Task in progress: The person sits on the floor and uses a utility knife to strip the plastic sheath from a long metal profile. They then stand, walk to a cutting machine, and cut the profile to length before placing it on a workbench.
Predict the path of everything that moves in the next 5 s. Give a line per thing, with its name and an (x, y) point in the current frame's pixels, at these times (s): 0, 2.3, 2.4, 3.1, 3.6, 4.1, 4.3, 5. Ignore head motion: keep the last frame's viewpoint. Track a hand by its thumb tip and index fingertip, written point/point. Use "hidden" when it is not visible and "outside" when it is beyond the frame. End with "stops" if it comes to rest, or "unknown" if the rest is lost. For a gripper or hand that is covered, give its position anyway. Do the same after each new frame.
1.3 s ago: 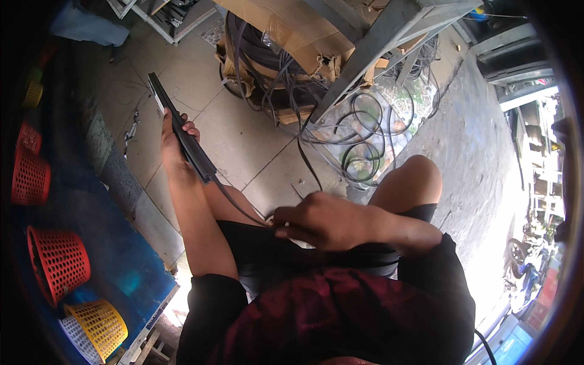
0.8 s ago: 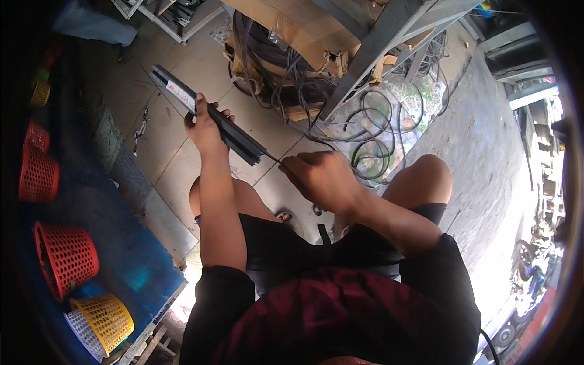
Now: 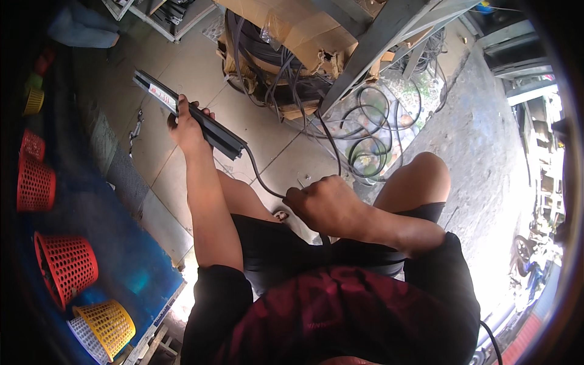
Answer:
short gray aluminum profile with label: (190, 113) (215, 108) (215, 106) (228, 77) (163, 115) (163, 143) (165, 138) (165, 138)
gray seal strip: (261, 182) (277, 164) (278, 164) (297, 180) (290, 155) (270, 130) (273, 128) (272, 113)
black-handled scissors: (301, 186) (301, 186) (301, 186) (301, 186) (301, 186) (300, 189) (301, 189) (217, 152)
left hand: (182, 95)/(186, 101) (206, 90)/(208, 98) (209, 88)/(210, 97) (248, 100)/(248, 95) (166, 109)/(173, 109) (142, 143)/(157, 140) (145, 138)/(160, 136) (145, 140)/(160, 136)
right hand: (298, 210)/(299, 203) (292, 178)/(301, 176) (290, 178)/(301, 176) (288, 159)/(296, 144) (319, 205)/(322, 204) (318, 206)/(321, 203) (318, 207)/(320, 205) (283, 188)/(284, 174)

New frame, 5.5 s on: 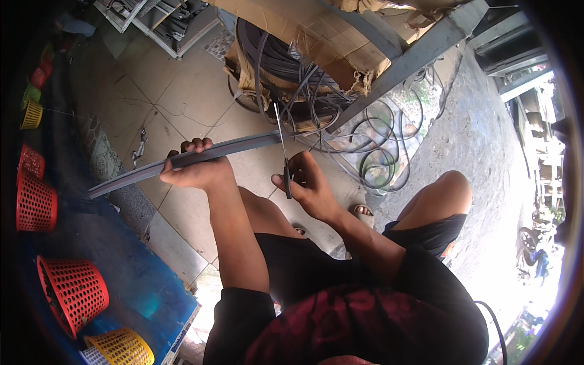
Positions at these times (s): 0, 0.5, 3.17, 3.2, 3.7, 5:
black-handled scissors: (284, 153) (288, 151) outside outside hidden hidden
right hand: (274, 181)/(293, 172) (279, 177)/(298, 177) outside outside (449, 329)/(451, 321) unknown

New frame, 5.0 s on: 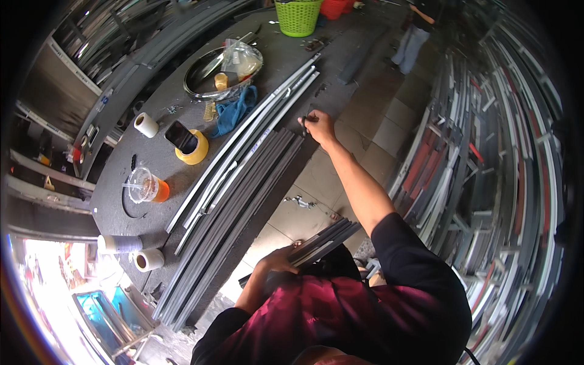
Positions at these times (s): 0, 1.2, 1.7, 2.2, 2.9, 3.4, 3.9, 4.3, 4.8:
bundle of short gray labeled profiles: (306, 253) (401, 91) (420, 56) (403, 16) (381, 3) (401, 27) hidden hidden hidden
left hand: (298, 274)/(296, 250) (403, 97)/(391, 93) (422, 60)/(412, 57) (408, 20)/(396, 13) (385, 7)/outside (403, 30)/(393, 30) (413, 22)/(406, 20) (417, 19)/(411, 17) (417, 19)/(411, 20)
right hand: (300, 121)/(307, 125) (424, 114)/(422, 118) (433, 87)/(433, 90) (439, 58)/(439, 61) (444, 58)/(443, 60) (435, 44)/(435, 45) (428, 47)/(428, 48) (438, 44)/(438, 46) (439, 40)/(439, 42)

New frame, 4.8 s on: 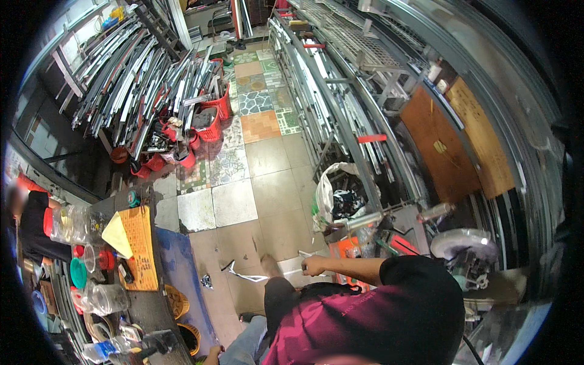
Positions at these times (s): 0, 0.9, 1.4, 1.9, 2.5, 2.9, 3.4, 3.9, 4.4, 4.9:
bundle of short gray labeled profiles: hidden (229, 140) (255, 83) (278, 23) outside outside (341, 7) (346, 9) (380, 32) hidden
left hand: (226, 342)/(219, 340) (229, 152)/(220, 144) (250, 86)/(261, 82) (273, 27)/(287, 19) (304, 2)/outside (318, 0)/outside outside outside (313, 23)/(317, 17) (268, 75)/(268, 74)
right hand: (303, 275)/(307, 273) (263, 117)/(262, 106) (269, 91)/(270, 85) (286, 36)/(299, 24) (320, 16)/outside (333, 15)/outside (350, 23)/(361, 14) (354, 26)/(374, 22) (365, 33)/(388, 40) (379, 33)/(395, 33)

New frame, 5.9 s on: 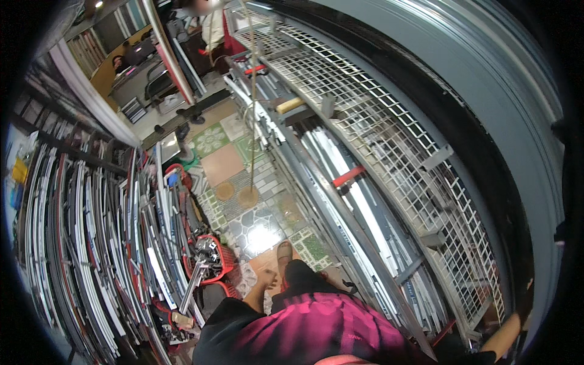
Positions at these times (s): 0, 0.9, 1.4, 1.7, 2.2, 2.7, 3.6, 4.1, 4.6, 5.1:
left hand: (276, 273)/(275, 274) (266, 285)/(267, 287) (258, 293)/(260, 293) (254, 296)/(256, 296) (257, 298)/(259, 297) (264, 292)/(267, 291) (252, 261)/(254, 262) (254, 215)/(254, 216) (242, 268)/(247, 268) (252, 275)/(250, 277)
right hand: (524, 284)/(527, 283) (524, 286)/(523, 283) (523, 271)/(522, 269) (521, 271)/(521, 269) (522, 267)/(522, 265) (519, 264)/(521, 262) (520, 280)/(525, 278) (289, 335)/(292, 335) (300, 298)/(301, 299) (305, 332)/(307, 332)

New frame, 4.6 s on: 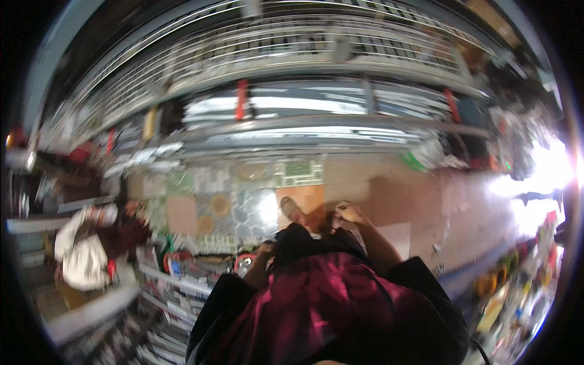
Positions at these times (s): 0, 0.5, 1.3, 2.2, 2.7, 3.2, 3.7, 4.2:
long gray aluminum profile: hidden hidden hidden hidden hidden (217, 37) (223, 35) (251, 33)
left hand: (278, 247)/(279, 242) (288, 242)/(289, 244) (235, 61)/(228, 53) (243, 11)/outside (235, 3)/outside (249, 24)/(235, 17) (261, 30)/(244, 15) (252, 42)/(239, 23)
right hand: (333, 210)/(335, 209) (371, 222)/(372, 220) (351, 221)/(354, 220) (326, 222)/(327, 228) (328, 213)/(327, 219) (351, 194)/(345, 199) (369, 165)/(364, 168) (370, 150)/(371, 148)

